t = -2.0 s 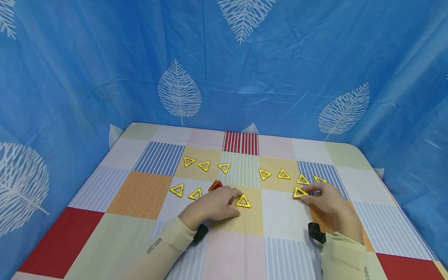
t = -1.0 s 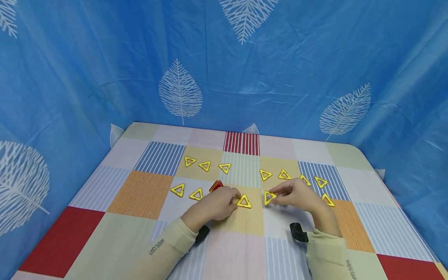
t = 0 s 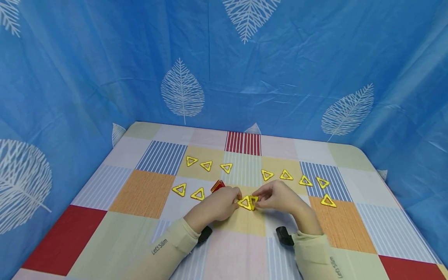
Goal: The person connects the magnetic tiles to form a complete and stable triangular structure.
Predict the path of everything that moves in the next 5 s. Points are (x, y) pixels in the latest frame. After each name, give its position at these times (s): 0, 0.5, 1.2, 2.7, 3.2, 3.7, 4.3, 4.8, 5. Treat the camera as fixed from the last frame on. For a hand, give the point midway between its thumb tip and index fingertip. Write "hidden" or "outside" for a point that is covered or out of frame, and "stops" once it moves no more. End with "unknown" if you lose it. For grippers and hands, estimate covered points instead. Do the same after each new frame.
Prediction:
yellow and red triangular magnetic tile: (180, 190) (180, 190) (180, 190) (180, 189) (180, 184) (194, 175) (229, 181) (239, 196) (241, 198)
left hand: (242, 204) (241, 206) (242, 207) (180, 190) (180, 185) (194, 175) (231, 181) (241, 194) (243, 197)

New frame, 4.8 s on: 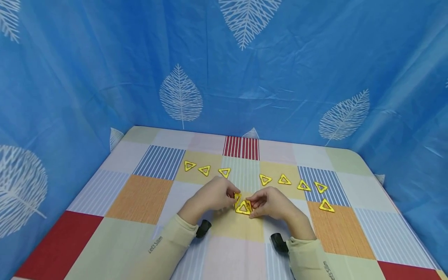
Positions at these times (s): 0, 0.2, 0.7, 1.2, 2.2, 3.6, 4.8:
yellow and red triangular magnetic tile: (237, 200) (239, 202) (241, 203) (243, 203) (245, 210) stops
yellow and red triangular magnetic tile: (326, 206) (326, 206) (326, 206) (326, 206) (326, 206) (326, 205) (318, 193)
left hand: (239, 198) (241, 201) (243, 204) (245, 206) (248, 209) stops
right hand: (249, 210) (250, 210) (250, 211) (249, 211) (259, 204) (335, 206) (324, 195)

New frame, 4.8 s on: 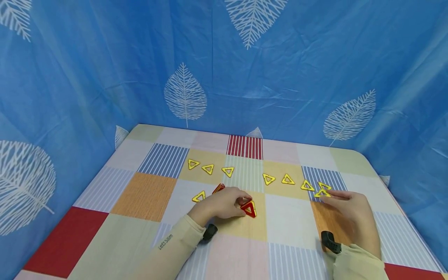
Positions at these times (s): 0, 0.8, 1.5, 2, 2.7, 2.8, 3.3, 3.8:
yellow and red triangular magnetic tile: (322, 194) (293, 191) (264, 206) (256, 207) stops
left hand: (251, 209) (251, 208) (251, 208) (251, 209) (253, 209) (253, 209) (243, 195) (219, 183)
right hand: (328, 196) (296, 193) (266, 205) (258, 208) (256, 208) (256, 208) (251, 209) (250, 209)

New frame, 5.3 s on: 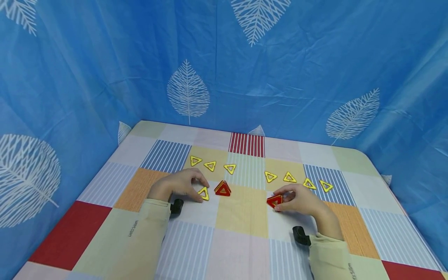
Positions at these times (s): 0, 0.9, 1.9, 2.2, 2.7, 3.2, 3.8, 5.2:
yellow and red triangular magnetic tile: (204, 194) (241, 193) (248, 209) stops
left hand: (207, 196) (244, 196) (251, 212) stops
right hand: (275, 203) (277, 203) (277, 203) (277, 203) (280, 201) (308, 184) (313, 186) (313, 181)

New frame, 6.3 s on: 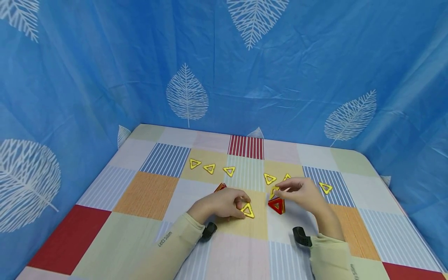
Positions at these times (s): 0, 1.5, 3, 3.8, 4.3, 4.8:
yellow and red triangular magnetic tile: (274, 192) (253, 208) (253, 203) stops
left hand: (249, 212) (249, 210) (230, 176) (193, 160) stops
right hand: (278, 192) (255, 208) stops

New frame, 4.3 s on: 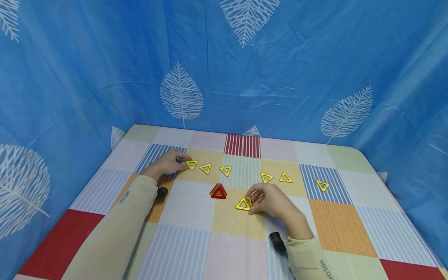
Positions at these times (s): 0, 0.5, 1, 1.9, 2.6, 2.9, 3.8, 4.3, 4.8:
yellow and red triangular magnetic tile: (191, 165) (190, 162) (192, 165) (209, 167) (239, 197) (242, 199) stops
left hand: (191, 164) (189, 162) (193, 162) (211, 164) (243, 194) (243, 199) stops

